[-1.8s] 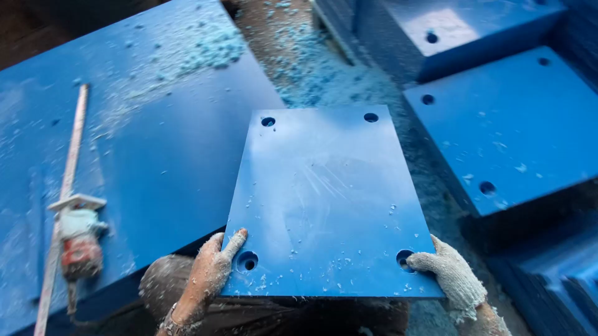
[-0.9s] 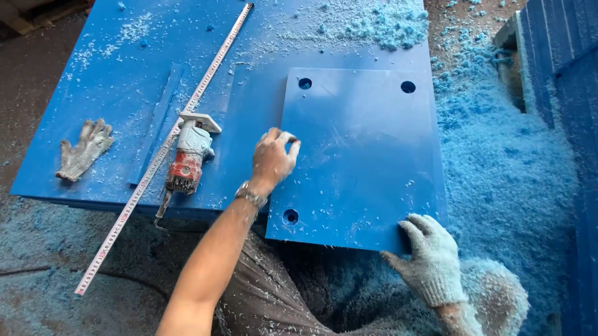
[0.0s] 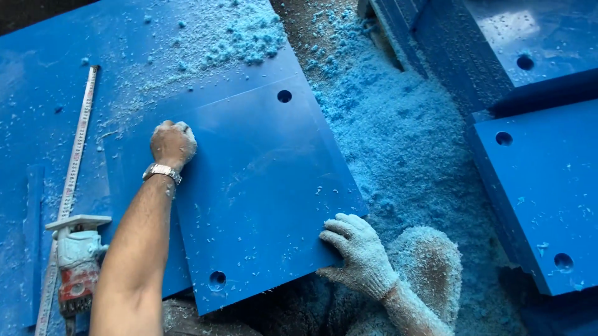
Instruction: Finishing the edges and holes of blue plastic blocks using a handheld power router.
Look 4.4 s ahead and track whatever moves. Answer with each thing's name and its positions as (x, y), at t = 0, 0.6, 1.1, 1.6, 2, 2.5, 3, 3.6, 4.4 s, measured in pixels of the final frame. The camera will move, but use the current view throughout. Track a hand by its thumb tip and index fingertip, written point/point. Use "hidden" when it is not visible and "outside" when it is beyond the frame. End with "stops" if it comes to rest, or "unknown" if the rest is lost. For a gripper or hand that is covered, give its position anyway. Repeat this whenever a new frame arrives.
blue plastic block with four holes: (262, 187) (256, 186) (267, 189) (250, 164) (253, 159) (254, 160) (251, 160) (246, 162) (246, 162)
red and gray handheld power router: (79, 264) (79, 264) (79, 264) (79, 264) (79, 264) (79, 264) (69, 258) (124, 290) (346, 279)
left hand: (188, 130)/(186, 130) (288, 143)/(289, 108) (251, 322)/(234, 280) (219, 288)/(206, 264) (201, 286)/(201, 263) (201, 274)/(200, 258) (97, 282)/(30, 286) outside/(135, 321) outside
right hand: (318, 272)/(323, 234) (324, 275)/(328, 237) (339, 279)/(340, 244) (320, 254)/(316, 221) (322, 247)/(320, 221) (324, 240)/(321, 215) (318, 244)/(315, 217) (267, 292)/(261, 264) (317, 287)/(337, 264)

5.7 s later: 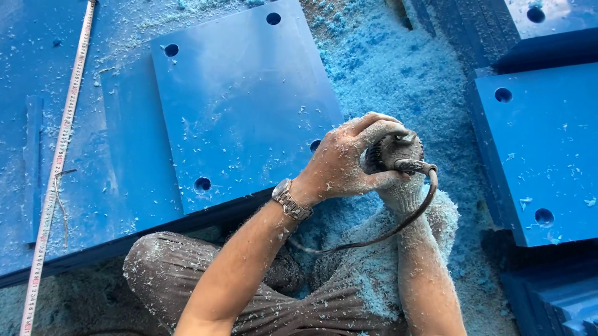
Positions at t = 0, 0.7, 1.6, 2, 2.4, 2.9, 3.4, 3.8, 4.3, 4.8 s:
blue plastic block with four holes: (241, 103) (241, 103) (241, 103) (241, 103) (231, 107) stops
red and gray handheld power router: (391, 151) (391, 149) (390, 136) (388, 133) (364, 144) (359, 141) stops
left hand: (401, 182)/(407, 134) (397, 181)/(400, 122) (392, 166)/(394, 108) (395, 159)/(392, 103) (311, 170)/(304, 146) (330, 183)/(315, 144) (331, 179)/(314, 143) stops
right hand: (371, 169)/(382, 155) (369, 164)/(389, 142) (394, 133)/(384, 120) (402, 131)/(394, 107) (342, 140)/(363, 117) (335, 141)/(357, 120) (335, 144)/(355, 123) (334, 147)/(356, 123) (328, 145)/(349, 119) (334, 145)/(356, 118)

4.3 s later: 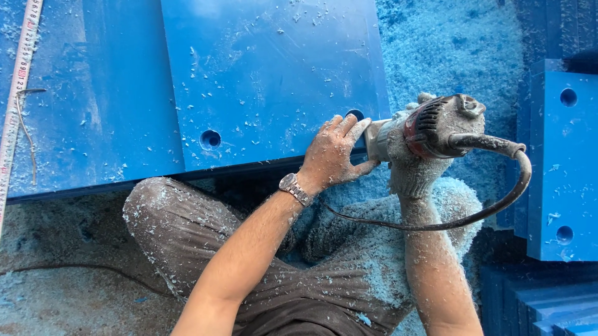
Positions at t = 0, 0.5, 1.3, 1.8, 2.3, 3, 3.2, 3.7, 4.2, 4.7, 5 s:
red and gray handheld power router: (424, 131) (426, 130) (425, 126) (425, 120) (426, 111) (428, 100) (428, 97) (428, 88) (428, 79) (427, 72) (426, 68)
left hand: (374, 167)/(365, 120) (375, 166)/(365, 119) (357, 155)/(356, 129) (356, 156)/(357, 129) (357, 157)/(359, 130) (360, 156)/(361, 129) stops
right hand: (390, 132)/(426, 106) (396, 132)/(434, 107) (392, 130)/(423, 106) (394, 125)/(430, 101) (395, 118)/(431, 94) (396, 105)/(435, 82) (395, 103)/(432, 78) (398, 93)/(433, 68) (397, 86)/(433, 61) (396, 80)/(430, 57) (397, 73)/(429, 51)

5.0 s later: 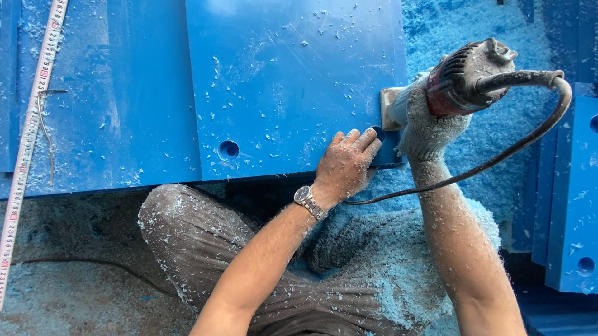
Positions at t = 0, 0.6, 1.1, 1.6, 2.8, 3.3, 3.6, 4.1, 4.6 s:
red and gray handheld power router: (447, 87) (445, 78) (446, 70) (446, 62) (446, 46) (445, 40) (446, 36) (446, 27) hidden
right hand: (416, 90)/(450, 70) (415, 84)/(448, 69) (414, 72)/(446, 52) (415, 66)/(442, 57) (416, 52)/(437, 44) (417, 47)/(442, 35) (416, 43)/(445, 31) (416, 35)/(444, 23) unknown

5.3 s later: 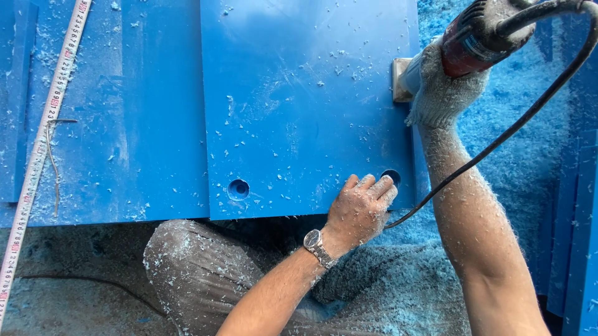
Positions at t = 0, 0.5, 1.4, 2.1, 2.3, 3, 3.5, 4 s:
blue plastic block with four holes: (306, 99) (306, 99) (308, 99) (308, 100) (308, 100) (311, 99) (312, 94) (310, 133)
left hand: (384, 211)/(390, 190) (383, 208)/(391, 189) (386, 207)/(393, 193) (386, 205)/(394, 193) (386, 207)/(395, 195) (388, 206)/(396, 196) (391, 213)/(397, 197) (399, 252)/(400, 231)

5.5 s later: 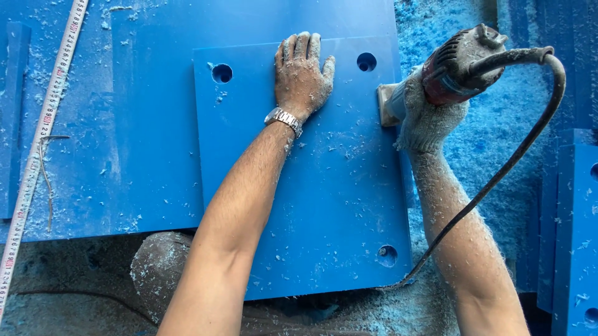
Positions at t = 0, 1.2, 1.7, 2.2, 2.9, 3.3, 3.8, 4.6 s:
red and gray handheld power router: (443, 75) (444, 55) (444, 49) (443, 44) (443, 34) (442, 27) (442, 19) (446, 54)
right hand: (411, 81)/(439, 68) (414, 64)/(442, 53) (413, 56)/(443, 45) (413, 51)/(444, 38) (413, 43)/(443, 31) (412, 35)/(444, 22) (412, 26)/(445, 14) (417, 58)/(440, 43)

